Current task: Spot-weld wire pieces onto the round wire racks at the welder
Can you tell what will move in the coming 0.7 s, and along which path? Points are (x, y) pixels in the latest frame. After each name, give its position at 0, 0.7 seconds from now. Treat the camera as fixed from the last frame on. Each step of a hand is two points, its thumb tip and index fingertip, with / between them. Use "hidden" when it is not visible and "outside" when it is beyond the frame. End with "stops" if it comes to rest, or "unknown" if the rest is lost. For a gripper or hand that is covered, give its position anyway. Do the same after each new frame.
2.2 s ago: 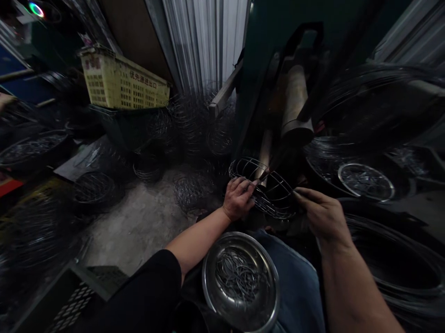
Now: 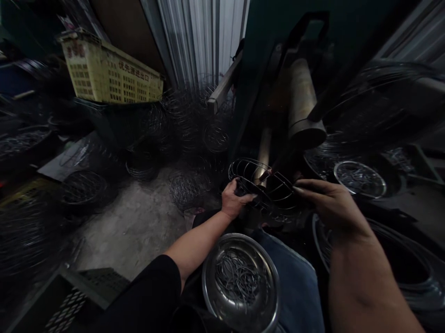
left hand: (256, 196)/(242, 179) (256, 196)/(246, 188)

